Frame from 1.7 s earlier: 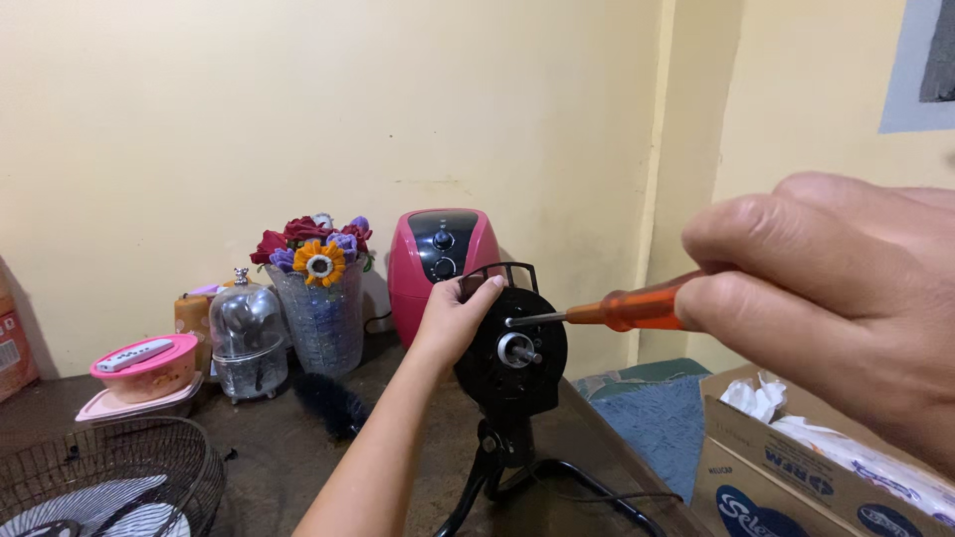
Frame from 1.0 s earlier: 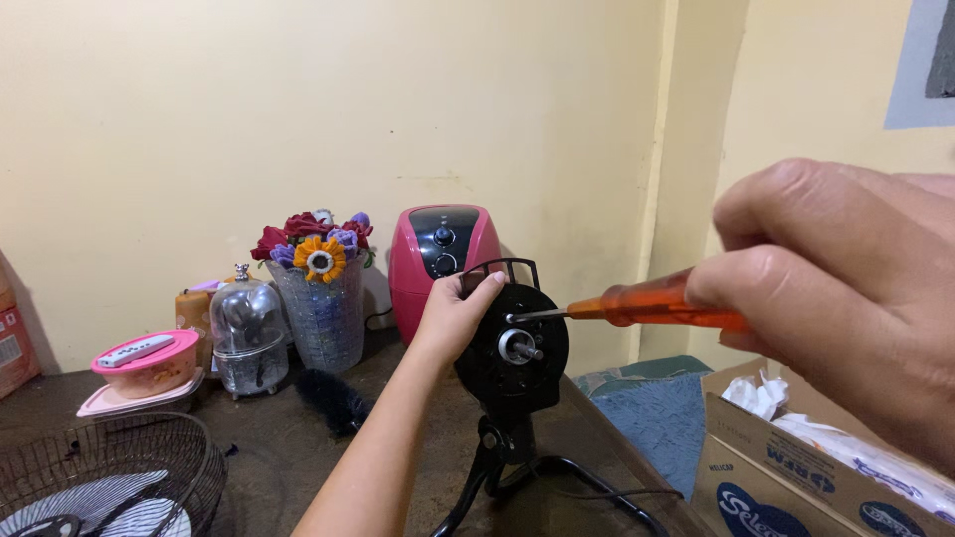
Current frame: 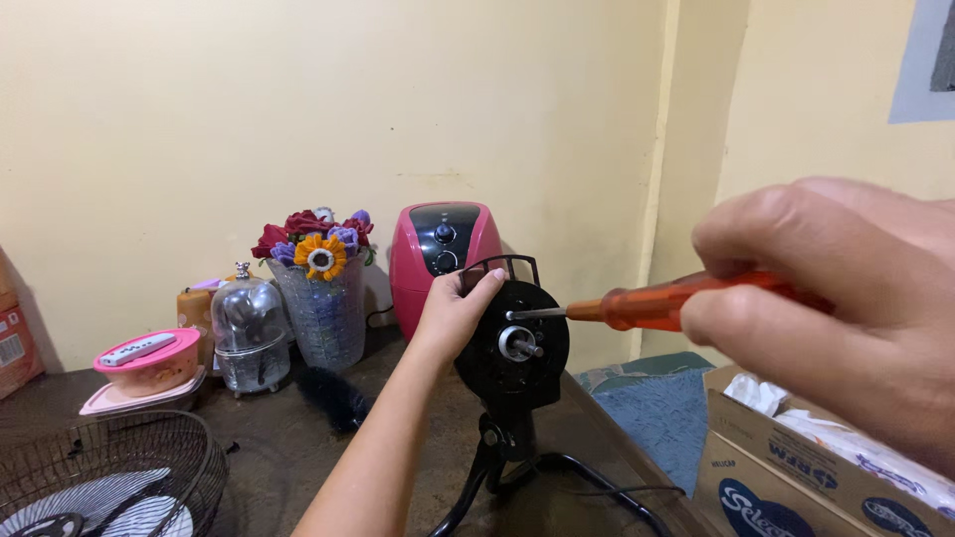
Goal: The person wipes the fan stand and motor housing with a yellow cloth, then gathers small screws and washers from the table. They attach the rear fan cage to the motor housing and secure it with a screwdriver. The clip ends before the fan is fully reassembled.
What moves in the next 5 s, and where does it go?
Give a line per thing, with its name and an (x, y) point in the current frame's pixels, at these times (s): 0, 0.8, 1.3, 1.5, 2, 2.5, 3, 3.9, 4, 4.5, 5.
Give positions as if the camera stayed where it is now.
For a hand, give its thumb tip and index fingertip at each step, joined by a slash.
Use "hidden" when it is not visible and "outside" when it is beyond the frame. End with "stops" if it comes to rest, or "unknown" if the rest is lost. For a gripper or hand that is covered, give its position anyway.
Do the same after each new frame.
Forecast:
orange-handled screwdriver: (637, 309) (643, 298) (643, 299) (644, 301) (650, 306) (643, 303) (623, 316) (649, 307) (648, 309) (639, 301) (658, 318)
right hand: (708, 322)/(706, 267) (734, 313)/(719, 267) (738, 326)/(716, 243) (730, 314)/(706, 265) (740, 325)/(730, 287) (730, 326)/(670, 258) (740, 357)/(650, 281) (730, 347)/(682, 261) (721, 342)/(703, 277) (715, 323)/(687, 270) (740, 365)/(726, 278)

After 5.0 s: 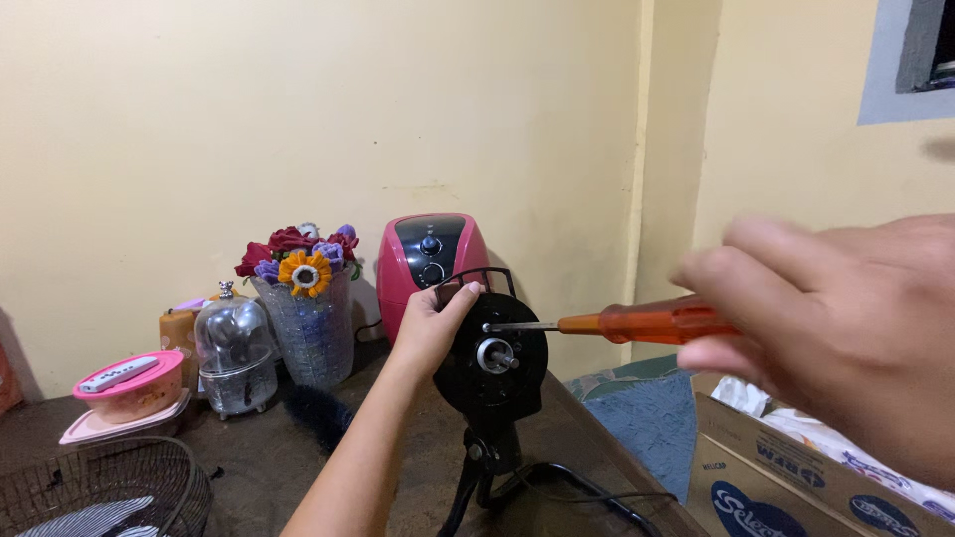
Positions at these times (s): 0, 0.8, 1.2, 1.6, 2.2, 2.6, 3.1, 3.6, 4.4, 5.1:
orange-handled screwdriver: (627, 324) (597, 310) (612, 309) (618, 307) (611, 305) (606, 306) (609, 315) (602, 315) (596, 321) (580, 320)
right hand: (706, 367)/(690, 283) (680, 345)/(621, 288) (699, 333)/(641, 262) (704, 335)/(676, 261) (685, 328)/(644, 264) (680, 328)/(636, 250) (694, 357)/(641, 259) (700, 361)/(655, 298) (696, 365)/(653, 297) (683, 345)/(615, 289)

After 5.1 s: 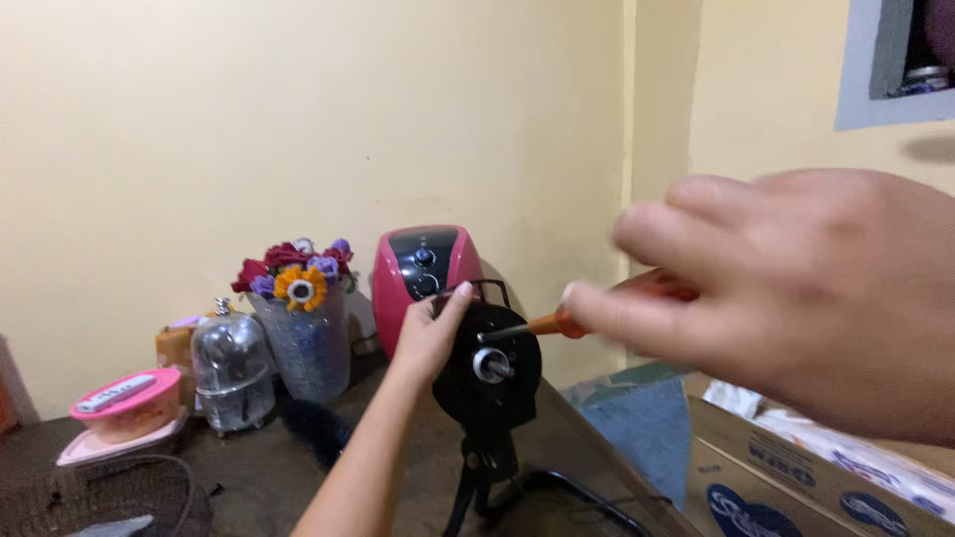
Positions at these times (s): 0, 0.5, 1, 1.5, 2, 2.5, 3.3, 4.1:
orange-handled screwdriver: (561, 322) (549, 332) (550, 327) (564, 329) (582, 338) (542, 338) (584, 322) (624, 490)
left hand: (467, 288)/(480, 305) (460, 280)/(474, 296) (465, 282)/(478, 300) (464, 280)/(476, 300) (461, 284)/(475, 299) (459, 283)/(472, 298) (460, 280)/(473, 296) (481, 326)/(469, 294)
right hand: (658, 344)/(594, 292) (606, 368)/(605, 321) (578, 365)/(616, 329) (672, 326)/(610, 293) (692, 358)/(627, 314) (618, 367)/(600, 303) (652, 358)/(636, 322) (677, 487)/(669, 479)

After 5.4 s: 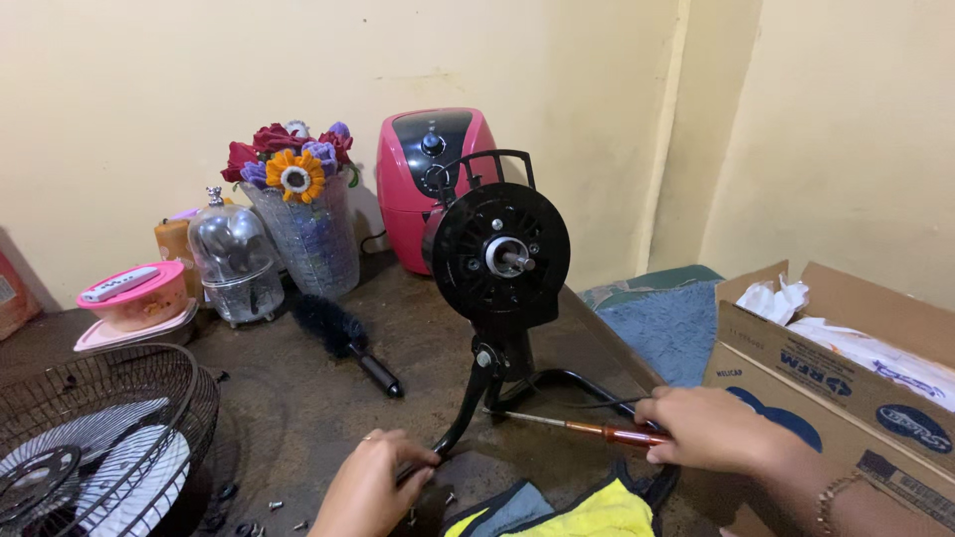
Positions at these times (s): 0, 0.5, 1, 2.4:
orange-handled screwdriver: (594, 430) (598, 429) (594, 427) (634, 419)
left hand: (426, 478)/(432, 458) (406, 535)/(403, 511) (397, 518)/(406, 509) (442, 395)/(442, 379)
right hand: (652, 463)/(641, 426) (657, 456)/(648, 417) (656, 460)/(646, 430) (682, 437)/(678, 404)

